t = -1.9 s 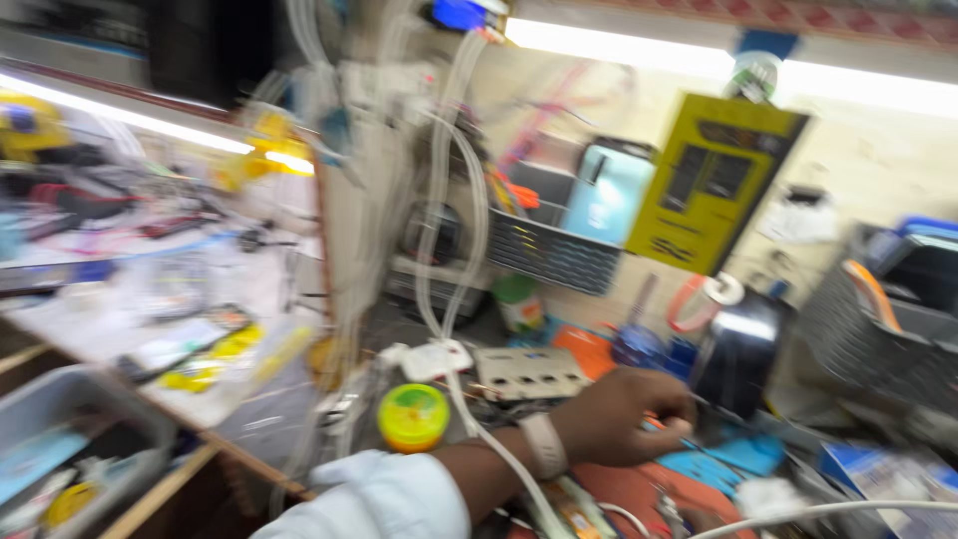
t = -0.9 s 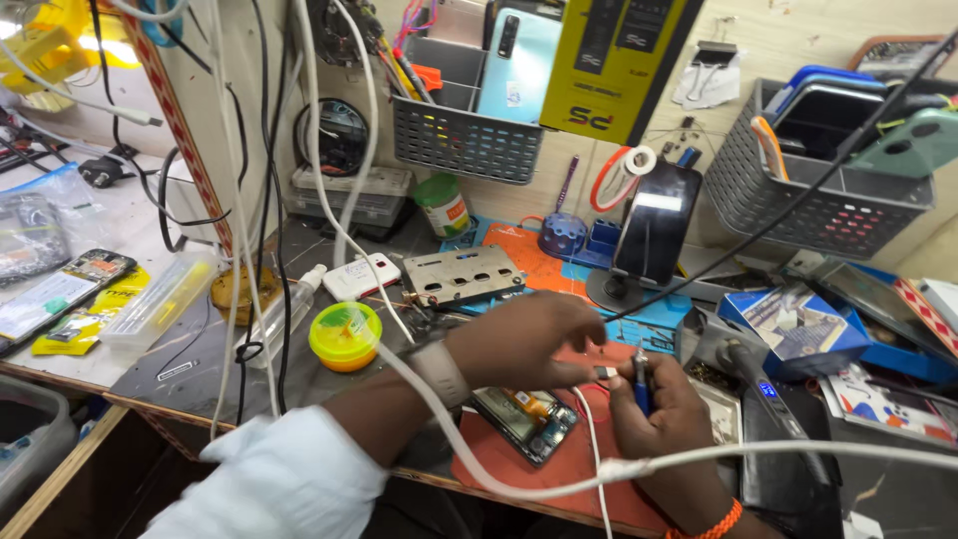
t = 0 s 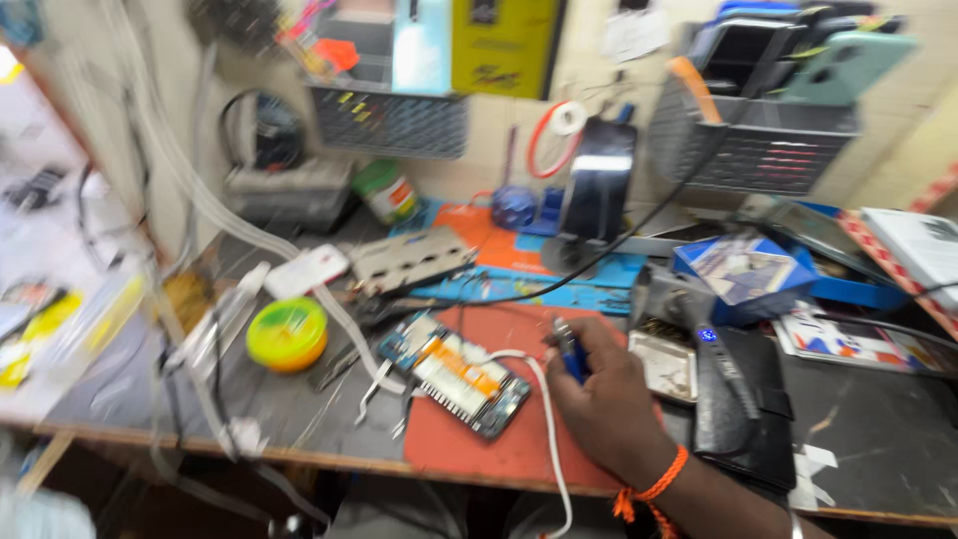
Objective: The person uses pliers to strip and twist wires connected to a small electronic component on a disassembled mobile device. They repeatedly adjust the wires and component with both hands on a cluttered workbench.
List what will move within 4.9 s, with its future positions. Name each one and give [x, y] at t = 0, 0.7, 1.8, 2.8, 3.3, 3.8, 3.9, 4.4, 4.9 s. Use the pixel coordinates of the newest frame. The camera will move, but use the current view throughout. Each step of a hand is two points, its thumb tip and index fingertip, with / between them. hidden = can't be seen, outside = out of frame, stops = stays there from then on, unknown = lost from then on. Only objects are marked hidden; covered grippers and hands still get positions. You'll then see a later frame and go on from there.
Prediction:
blue-handled cutting pliers: [569, 350] [568, 350] [538, 341] stops
thin black cable with exposed wires: [461, 322] [461, 322] [511, 278] [519, 293] [512, 302] [508, 309] [509, 309] [508, 306] [504, 295]
left hand: [452, 373]/[466, 368] [511, 361]/[513, 376] [514, 301]/[522, 308] [525, 312]/[531, 320] [525, 313]/[528, 321] [524, 315]/[525, 319] stops
right hand: [550, 352]/[557, 338] [547, 361]/[558, 344] [533, 364]/[546, 346] [530, 360]/[541, 351] [525, 356]/[535, 335] [530, 359]/[540, 348] [531, 358]/[540, 346] [530, 359]/[541, 351] [532, 355]/[548, 359]

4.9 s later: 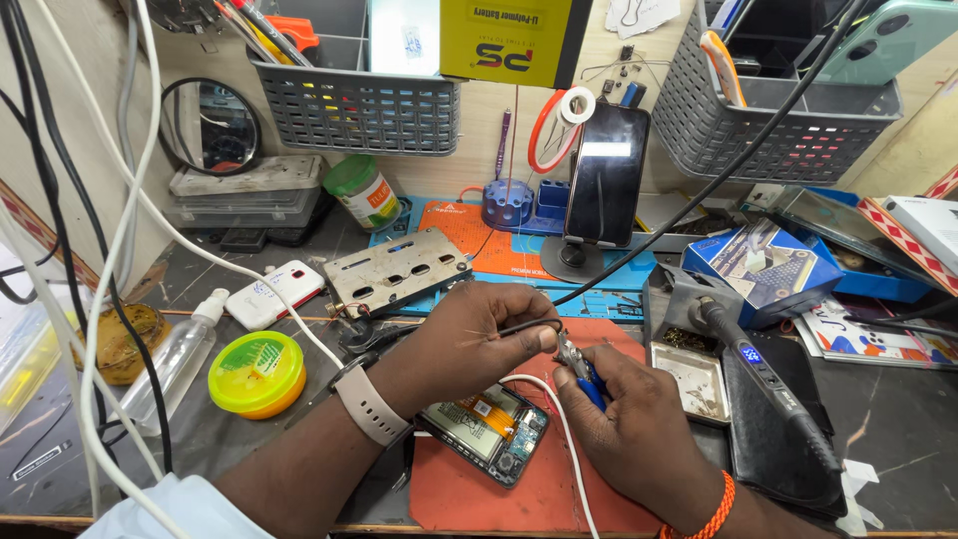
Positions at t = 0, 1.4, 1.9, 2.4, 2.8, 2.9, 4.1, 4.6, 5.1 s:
blue-handled cutting pliers: [582, 374] [584, 374] [580, 378] [549, 436] stops
thin black cable with exposed wires: [545, 323] [568, 322] [547, 318] [569, 374] [562, 386] [563, 387] [563, 399] [565, 402] [561, 411]
left hand: [552, 342]/[553, 340] [555, 342]/[554, 333] [543, 323]/[550, 319] [548, 379]/[550, 375] [548, 395]/[549, 385] [546, 399]/[546, 388] [547, 406]/[546, 401] [538, 408]/[540, 408] [543, 420]/[531, 414]
right hand: [559, 378]/[576, 381] [561, 383]/[571, 373] [560, 385]/[574, 370] [565, 394]/[587, 361] [558, 402]/[580, 393] [559, 405]/[577, 397] [564, 411]/[585, 411] [567, 417]/[584, 413] [563, 430]/[586, 437]

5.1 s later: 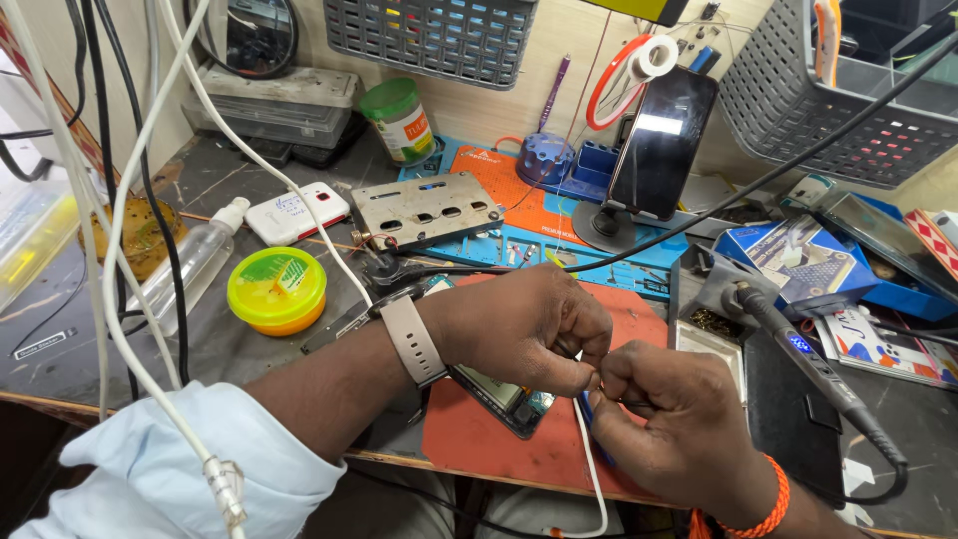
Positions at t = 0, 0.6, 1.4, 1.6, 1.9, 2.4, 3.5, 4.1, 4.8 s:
thin black cable with exposed wires: [596, 377] [594, 336] [611, 344] [614, 352] hidden hidden [605, 354] [579, 332] [605, 351]
left hand: [580, 383]/[566, 375] [583, 334]/[570, 331] [600, 356]/[576, 349] [600, 366]/[574, 357] [602, 375]/[563, 359] [594, 370]/[553, 350] [593, 363]/[571, 372] [578, 319]/[567, 344] [594, 366]/[562, 377]
right hand: [592, 396]/[615, 406] [601, 367]/[624, 342] [616, 344]/[622, 337] [619, 356]/[624, 350] [612, 367]/[618, 360] [612, 373]/[614, 362] [613, 360]/[612, 351] [632, 347]/[646, 303] [620, 358]/[615, 350]

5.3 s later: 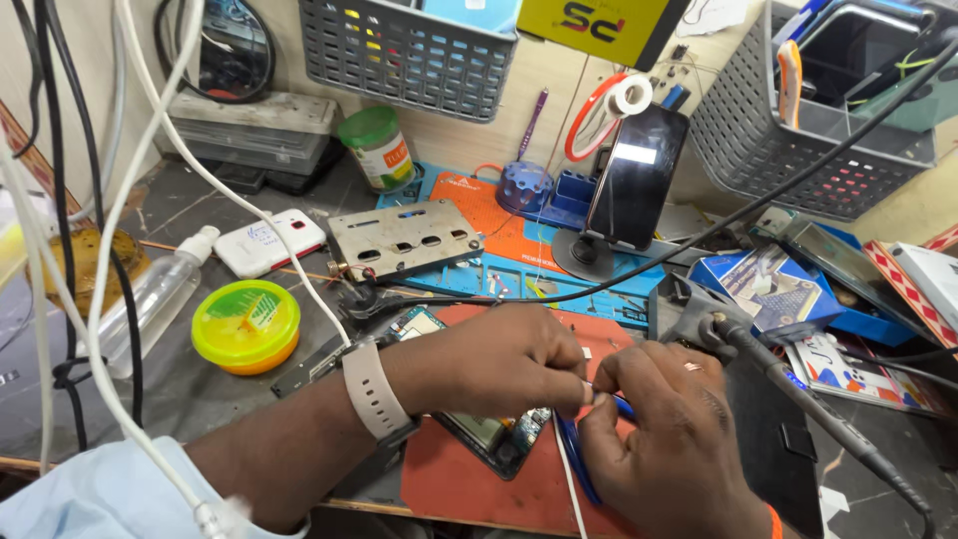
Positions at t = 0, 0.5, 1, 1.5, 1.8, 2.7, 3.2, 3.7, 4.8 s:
thin black cable with exposed wires: [590, 391] [588, 379] [591, 387] [587, 415] [589, 418] [581, 383] [601, 389] [603, 393] [603, 367]
left hand: [576, 399]/[550, 405] [579, 387]/[574, 365] [583, 395]/[561, 378] [568, 426]/[556, 416] [574, 422]/[558, 416] [577, 385]/[563, 381] [587, 395]/[570, 391] [592, 404]/[567, 396] [594, 382]/[582, 377]
right hand: [597, 396]/[603, 387] [590, 390]/[609, 376] [587, 404]/[606, 394] [593, 437]/[607, 432] [596, 435]/[608, 435] [588, 406]/[619, 373] [599, 396]/[622, 361] [603, 396]/[628, 354] [613, 375]/[617, 368]

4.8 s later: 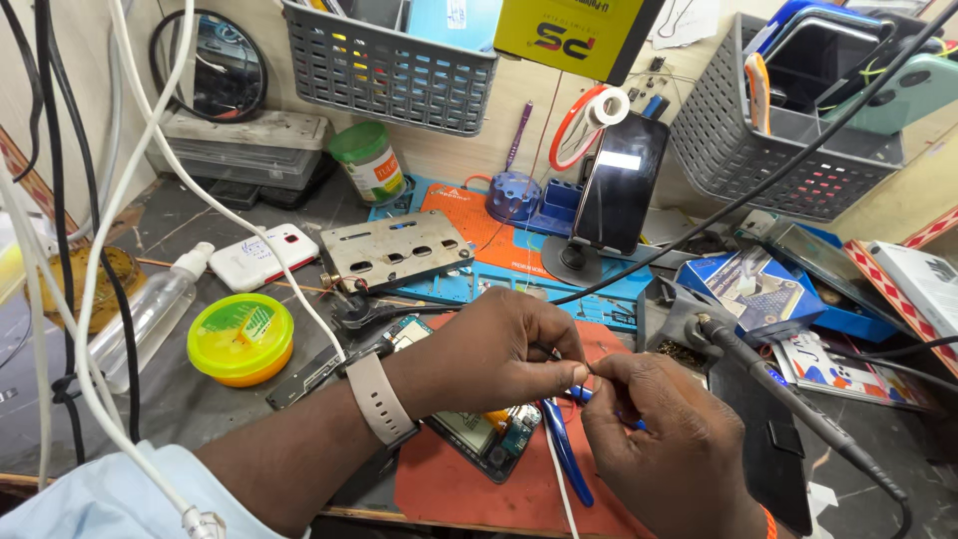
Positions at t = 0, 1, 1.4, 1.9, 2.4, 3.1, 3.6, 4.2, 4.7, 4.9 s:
thin black cable with exposed wires: [588, 370] [594, 383] [591, 374] [587, 385] [573, 361] [558, 341] [527, 297] [570, 376] [565, 376] [570, 370]
left hand: [579, 386]/[569, 381] [584, 400]/[572, 398] [575, 383]/[571, 366] [563, 391]/[547, 380] [530, 345]/[515, 341] [485, 298]/[470, 294] [497, 288]/[478, 289] [547, 380]/[538, 372] [545, 380]/[537, 371] [553, 381]/[545, 363]
right hand: [598, 378]/[602, 371] [613, 384]/[613, 387] [605, 382]/[606, 378] [612, 401]/[611, 401] [629, 399]/[626, 401] [644, 406]/[645, 411] [623, 406]/[644, 406] [591, 398]/[593, 374] [593, 400]/[591, 382] [594, 396]/[592, 373]

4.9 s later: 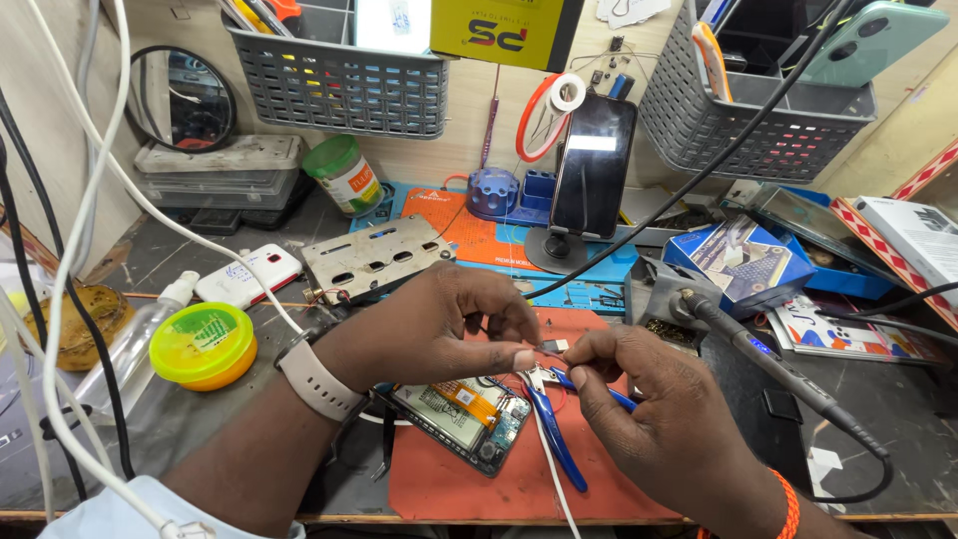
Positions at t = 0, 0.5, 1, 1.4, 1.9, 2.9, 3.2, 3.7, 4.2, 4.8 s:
thin black cable with exposed wires: [551, 358] [559, 364] [570, 361] [572, 371] [565, 371] [561, 345] [562, 352] [554, 347] [555, 352] [556, 356]
left hand: [530, 370]/[526, 353] [543, 370]/[536, 360] [576, 379]/[570, 355] [545, 381]/[537, 364] [548, 369]/[535, 347] [551, 367]/[569, 294] [557, 372]/[571, 295] [559, 337]/[573, 316] [545, 358]/[544, 335] [544, 355]/[534, 348]
right hand: [579, 381]/[575, 359] [570, 377]/[569, 348] [588, 367]/[602, 328] [597, 380]/[601, 337] [581, 381]/[581, 344] [601, 359]/[599, 325] [582, 376]/[581, 337] [567, 387]/[567, 347] [577, 368]/[571, 347] [569, 372]/[573, 353]

